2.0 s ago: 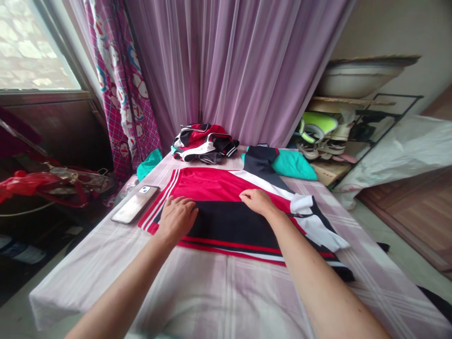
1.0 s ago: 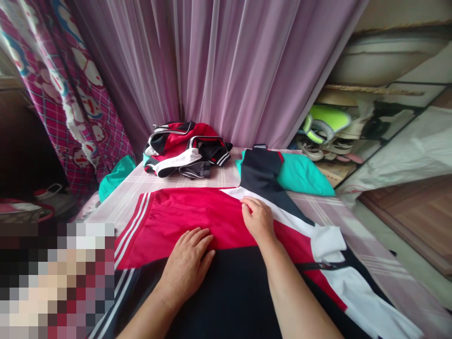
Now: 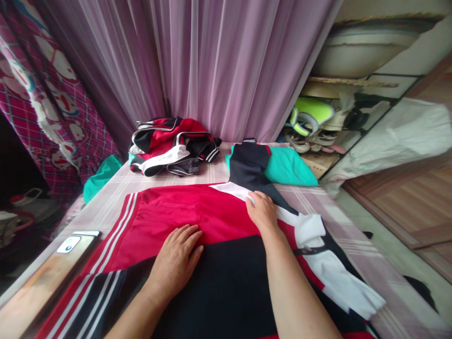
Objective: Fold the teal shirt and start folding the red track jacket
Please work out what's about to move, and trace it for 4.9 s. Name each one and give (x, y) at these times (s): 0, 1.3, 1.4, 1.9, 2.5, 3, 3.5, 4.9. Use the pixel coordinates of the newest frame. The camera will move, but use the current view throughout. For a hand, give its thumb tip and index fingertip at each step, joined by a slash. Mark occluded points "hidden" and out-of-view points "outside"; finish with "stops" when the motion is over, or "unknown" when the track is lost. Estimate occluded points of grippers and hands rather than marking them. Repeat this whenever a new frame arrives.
left hand: (202, 247)/(205, 232) (194, 237)/(189, 217) (188, 230)/(184, 213) (170, 203)/(169, 202) (183, 181)/(182, 184) (184, 192)/(182, 192) (181, 179)/(184, 178) (183, 197)/(183, 188)
right hand: (248, 199)/(245, 194) (232, 202)/(226, 201) (232, 202)/(226, 201) (232, 201)/(226, 201) (233, 201)/(226, 201) (232, 201)/(226, 201) (232, 201)/(225, 201) (233, 203)/(231, 194)

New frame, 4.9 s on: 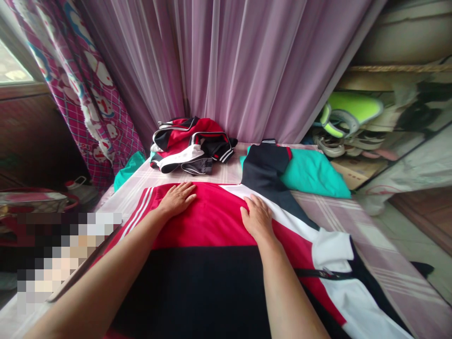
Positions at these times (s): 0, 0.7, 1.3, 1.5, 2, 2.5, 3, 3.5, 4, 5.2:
left hand: (194, 195)/(195, 186) (214, 216)/(216, 199) (204, 202)/(203, 191) (205, 203)/(204, 191) (205, 203)/(204, 192) (224, 234)/(229, 212) (224, 231)/(229, 211) (209, 214)/(210, 197) (211, 213)/(211, 197) (210, 208)/(209, 194)
right hand: (244, 207)/(243, 197) (244, 207)/(243, 198) (245, 207)/(244, 198) (240, 206)/(237, 196) (247, 208)/(245, 200) (252, 207)/(252, 199) (238, 210)/(236, 200) (247, 207)/(244, 200) (235, 212)/(234, 201) (238, 209)/(236, 201)

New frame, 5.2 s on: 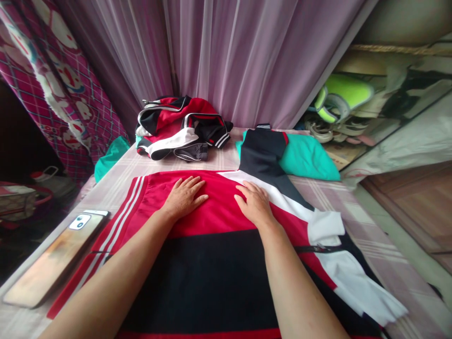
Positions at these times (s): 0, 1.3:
right hand: (236, 195)/(233, 187) (272, 186)/(271, 179)

